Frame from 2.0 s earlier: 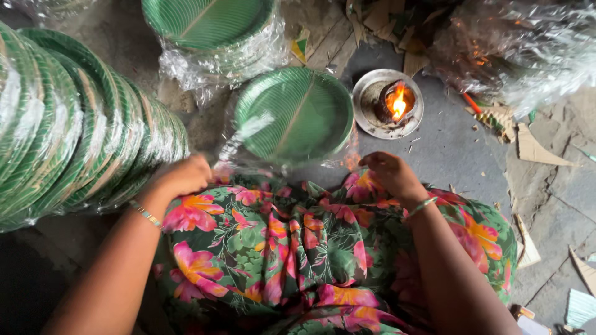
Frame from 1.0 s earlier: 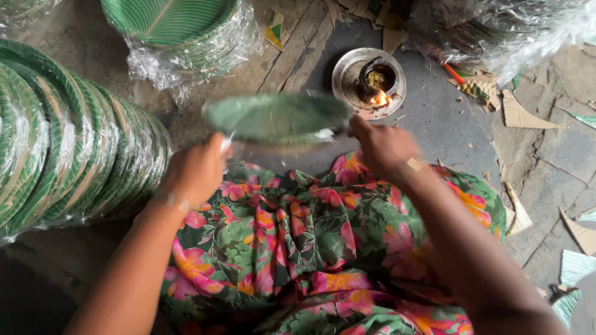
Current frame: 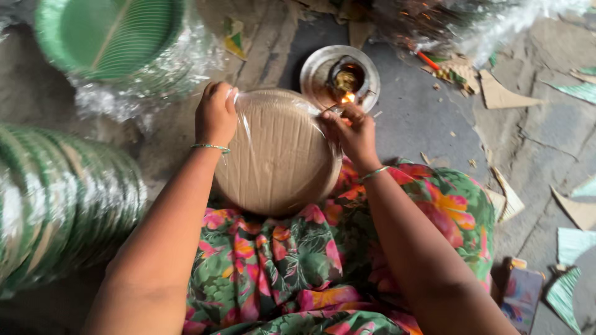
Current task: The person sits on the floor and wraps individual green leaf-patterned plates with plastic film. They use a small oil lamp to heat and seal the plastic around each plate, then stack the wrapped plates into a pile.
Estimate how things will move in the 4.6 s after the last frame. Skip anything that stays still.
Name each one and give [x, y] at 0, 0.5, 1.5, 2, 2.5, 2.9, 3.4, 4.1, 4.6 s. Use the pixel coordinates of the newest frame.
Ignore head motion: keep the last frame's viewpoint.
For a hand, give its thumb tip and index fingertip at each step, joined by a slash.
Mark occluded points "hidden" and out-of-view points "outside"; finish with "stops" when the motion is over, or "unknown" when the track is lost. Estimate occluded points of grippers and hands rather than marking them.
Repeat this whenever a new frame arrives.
plastic-wrapped pack of green leaf-patterned plates: [277, 152] [293, 155] [255, 174] [283, 152] [259, 156] [239, 144] [248, 132] [254, 38] [272, 149]
left hand: [235, 91]/[231, 91] [265, 89]/[258, 90] [147, 114]/[171, 125] [241, 149]/[226, 142] [207, 148]/[199, 130] [219, 176]/[184, 149] [215, 187]/[211, 180] [151, 74]/[160, 81] [208, 104]/[209, 104]
right hand: [324, 111]/[327, 111] [343, 99]/[356, 100] [252, 129]/[242, 118] [345, 100]/[345, 109] [311, 130]/[314, 124] [357, 88]/[324, 90] [306, 170]/[310, 170] [323, 97]/[324, 105] [323, 109]/[321, 106]

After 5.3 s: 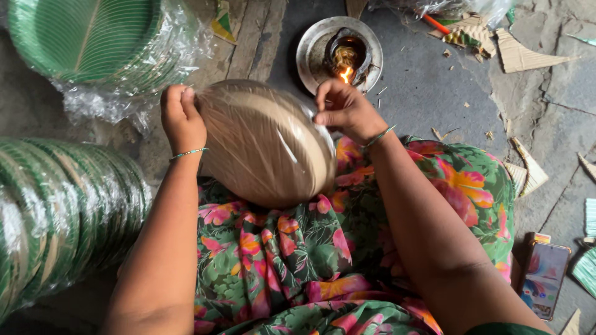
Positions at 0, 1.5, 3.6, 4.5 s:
plastic-wrapped pack of green leaf-patterned plates: [265, 143] [251, 119] hidden hidden
plastic-wrapped pack of green leaf-patterned plates: [86, 30] [86, 30] [193, 90] [245, 118]
left hand: [188, 86]/[188, 85] [196, 129]/[167, 86] unknown
right hand: [313, 119]/[319, 102] [339, 96]/[345, 87] [301, 92]/[293, 74] [289, 146]/[309, 115]

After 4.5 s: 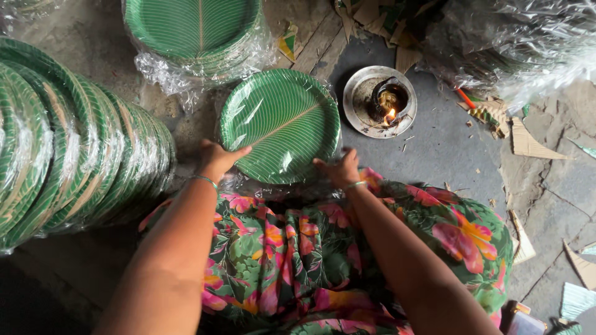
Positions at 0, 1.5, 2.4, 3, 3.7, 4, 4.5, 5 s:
plastic-wrapped pack of green leaf-patterned plates: [280, 127] [305, 152] [299, 163] [273, 172] [308, 155] [279, 146] [285, 119] [286, 122]
left hand: [255, 145]/[221, 142] [276, 84]/[272, 83] [271, 97]/[271, 96] [198, 90]/[216, 111] [270, 141]/[256, 128] [249, 129]/[233, 107] [255, 173]/[255, 133] [245, 166]/[240, 173]
right hand: [311, 164]/[336, 142] [363, 121]/[370, 118] [337, 149]/[328, 139] [285, 136]/[283, 123] [378, 117]/[377, 128] [354, 140]/[358, 138] [342, 134]/[334, 133] [330, 163]/[331, 166]

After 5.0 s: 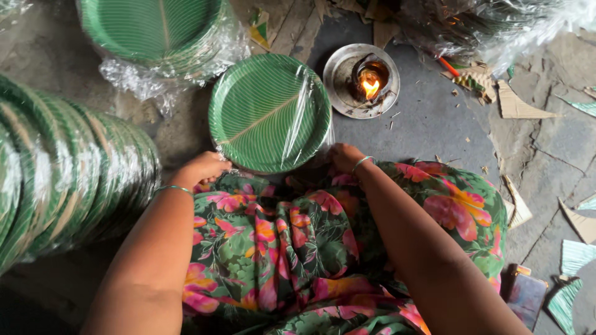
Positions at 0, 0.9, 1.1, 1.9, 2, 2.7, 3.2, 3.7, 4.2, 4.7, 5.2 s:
plastic-wrapped pack of green leaf-patterned plates: [270, 114] [267, 110] [284, 143] [282, 145] [285, 152] [306, 146] [293, 140] [109, 84] outside outside outside
left hand: [234, 163]/[231, 171] [186, 68]/[186, 72] [222, 84]/[219, 87] [232, 78]/[231, 79] [257, 90]/[257, 90] [247, 111]/[243, 124] [242, 114]/[227, 94] outside outside outside outside
right hand: [319, 150]/[320, 153] [352, 104]/[351, 111] [347, 100]/[346, 102] [330, 120]/[328, 114] [324, 121]/[318, 120] [362, 99]/[359, 103] [367, 123]/[354, 111] [261, 139]/[255, 122] outside outside outside

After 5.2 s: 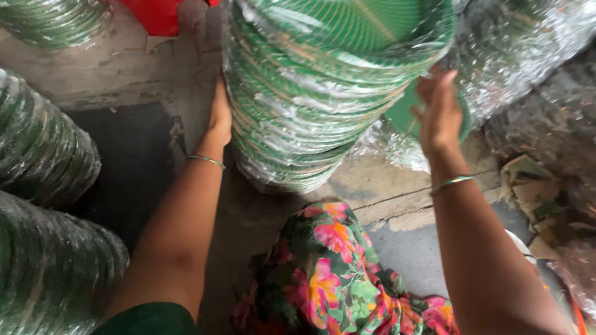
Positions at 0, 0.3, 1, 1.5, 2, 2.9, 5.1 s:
plastic-wrapped pack of green leaf-patterned plates: [345, 20] [364, 30] [310, 27] outside [310, 51] outside hidden
stack of wrapped green plate packs: [331, 65] [343, 70] [307, 58] [313, 32] [266, 125] outside hidden
left hand: [216, 68]/[232, 67] [231, 89]/[233, 76] [151, 81]/[155, 43] outside [250, 97]/[190, 52] outside [304, 49]/outside
right hand: [458, 71]/[440, 63] [393, 102]/[375, 93] [429, 94]/[406, 105] [464, 9]/outside [387, 87]/[367, 72] outside [362, 276]/[359, 265]

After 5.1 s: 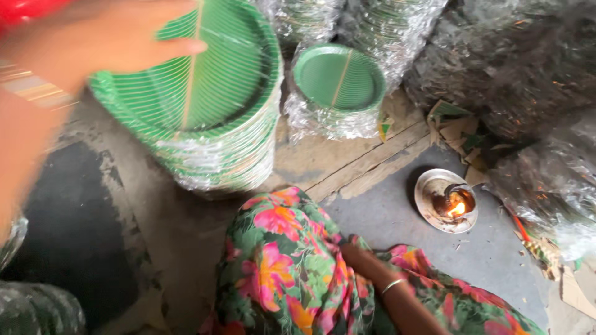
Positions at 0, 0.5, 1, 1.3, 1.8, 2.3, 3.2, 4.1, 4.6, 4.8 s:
plastic-wrapped pack of green leaf-patterned plates: [339, 79] [339, 79] [339, 79] [333, 78] [455, 60] [393, 156] [368, 179] [396, 157] [377, 222] [377, 226]
left hand: [190, 46]/outside [217, 50]/[203, 25] [299, 95]/[309, 67] [291, 83]/[299, 72] outside/[416, 25] [330, 75]/[335, 70] [324, 190]/[316, 197] [355, 124]/[355, 127] [385, 166]/[381, 165] [391, 170]/[385, 168]
right hand: [335, 251]/[331, 243] [322, 273]/[328, 278] [342, 283]/[350, 296] [346, 264]/[350, 266] [415, 196]/[427, 178] [497, 176]/[495, 177] [395, 228]/[391, 229] [435, 205]/[425, 210] [432, 218]/[432, 215] [437, 219]/[444, 223]

